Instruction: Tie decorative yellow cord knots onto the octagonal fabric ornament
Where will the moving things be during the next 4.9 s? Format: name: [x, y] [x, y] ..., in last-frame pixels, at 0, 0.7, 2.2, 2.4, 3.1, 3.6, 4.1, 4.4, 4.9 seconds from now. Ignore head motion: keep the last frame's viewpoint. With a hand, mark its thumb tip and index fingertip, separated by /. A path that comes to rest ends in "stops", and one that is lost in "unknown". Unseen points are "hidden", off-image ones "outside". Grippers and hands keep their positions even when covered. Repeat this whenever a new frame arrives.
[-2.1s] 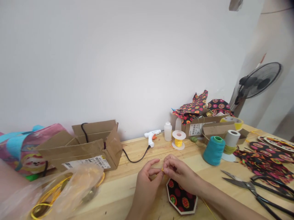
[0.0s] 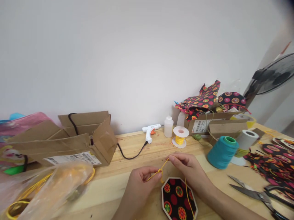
yellow cord: [161, 170] [163, 172] [163, 174] [163, 174] [161, 176] stops
octagonal fabric ornament: [179, 200] [179, 200] [178, 203] stops
left hand: [163, 174]/[166, 169] [163, 175]/[166, 175] [163, 177]/[167, 171] [164, 178]/[167, 178] [163, 178]/[168, 172] [164, 178]/[169, 176] [163, 176]/[168, 175] [163, 175]/[168, 174] [161, 174]/[166, 182]
right hand: [169, 156]/[165, 161] [174, 153]/[170, 161] [174, 152]/[173, 158] [174, 153]/[173, 159] [165, 174]/[159, 176] [165, 173]/[164, 179] [166, 173]/[162, 178] stops

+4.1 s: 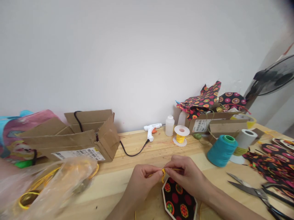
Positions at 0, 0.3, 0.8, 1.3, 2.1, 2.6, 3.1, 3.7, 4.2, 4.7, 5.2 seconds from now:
octagonal fabric ornament: [180, 200] [180, 199] [179, 199] [179, 199] [181, 200] [180, 197] [180, 198] [179, 197] [178, 197] [175, 196] [174, 198]
left hand: [164, 171]/[169, 170] [164, 171]/[169, 170] [163, 170]/[168, 177] [164, 169]/[168, 181] [165, 171]/[172, 171] [164, 169]/[168, 167] [164, 169]/[165, 163] [163, 169]/[167, 167] [163, 169]/[165, 171] [159, 168]/[162, 169] [160, 168]/[163, 170]
right hand: [167, 168]/[163, 173] [168, 168]/[164, 173] [167, 168]/[163, 172] [168, 168]/[165, 174] [166, 170]/[163, 173] [167, 167]/[165, 171] [167, 165]/[167, 170] [166, 165]/[168, 170] [171, 158]/[170, 165] [169, 162]/[166, 168] [163, 170]/[161, 173]

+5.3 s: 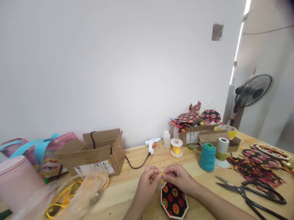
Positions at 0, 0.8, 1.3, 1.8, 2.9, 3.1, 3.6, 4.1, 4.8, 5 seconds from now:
right hand: [162, 175]/[162, 180] [165, 173]/[165, 177] [166, 171]/[166, 174] [170, 167]/[163, 168] [164, 177]/[162, 179] [165, 177]/[163, 177] [166, 177]/[165, 177] [170, 170]/[170, 172] [185, 145]/[185, 145] [164, 177]/[162, 175]

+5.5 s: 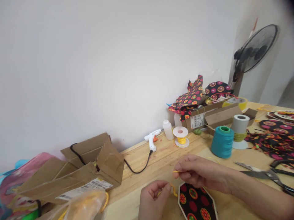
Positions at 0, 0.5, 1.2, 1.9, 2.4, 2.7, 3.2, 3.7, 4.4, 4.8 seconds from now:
yellow cord: [174, 186] [167, 181] [168, 182] [167, 181] [171, 184] [173, 191] [170, 184] [170, 182] [172, 185] [168, 181]
left hand: [172, 184]/[172, 187] [170, 183]/[172, 185] [168, 181]/[167, 181] [171, 184]/[164, 173] [171, 185]/[166, 178] [169, 185]/[166, 179] [168, 185]/[166, 179] [169, 183]/[171, 185] [172, 185]/[172, 188] [170, 183]/[170, 189]
right hand: [177, 170]/[176, 179] [175, 190]/[162, 180] [175, 184]/[172, 184] [171, 181]/[172, 188] [176, 180]/[186, 185] outside/[282, 164] [177, 186]/[175, 185] [177, 168]/[171, 176] [185, 148]/[196, 165] [188, 163]/[176, 151]

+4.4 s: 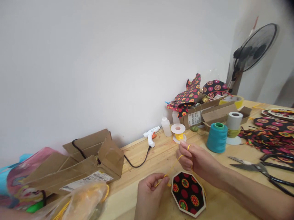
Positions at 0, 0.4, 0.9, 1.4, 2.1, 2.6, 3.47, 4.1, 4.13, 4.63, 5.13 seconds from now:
yellow cord: [169, 176] [165, 173] [166, 183] [166, 179] [166, 177] [166, 178] [166, 177] [166, 175] stops
octagonal fabric ornament: [188, 194] [188, 194] [188, 194] [188, 194] [188, 194] [188, 194] [188, 195] [187, 194] [187, 194] [176, 187] [176, 187]
left hand: [169, 177]/[169, 180] [167, 175]/[167, 180] [165, 174]/[170, 178] [165, 177]/[169, 174] [169, 178]/[170, 180] [169, 178]/[170, 181] [166, 174]/[167, 177] [166, 175]/[166, 174] [166, 175]/[166, 174] [164, 175]/[165, 173] [163, 175]/[164, 174]
right hand: [181, 142]/[190, 157] [184, 156]/[173, 146] [167, 177]/[168, 186] [167, 172]/[168, 180] [169, 170]/[169, 177] [169, 174]/[169, 179] [171, 170]/[171, 177] [171, 166]/[172, 174] [171, 166]/[171, 173] [170, 165]/[170, 171] [168, 164]/[169, 169]

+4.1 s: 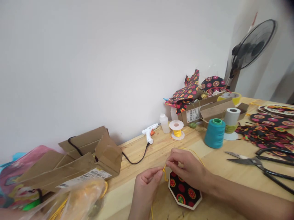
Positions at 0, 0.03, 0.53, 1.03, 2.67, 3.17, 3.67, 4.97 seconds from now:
yellow cord: [164, 170] [164, 171] [163, 172] [162, 170] [159, 155] [191, 176] [160, 173] [163, 169]
octagonal fabric ornament: [185, 189] [185, 189] [174, 182] stops
right hand: [169, 162]/[170, 169] [169, 162]/[170, 169] [168, 161]/[168, 167] [166, 160]/[167, 165] [178, 149]/[178, 154] [229, 166]/[219, 154] [162, 168]/[161, 172] [166, 162]/[166, 167]

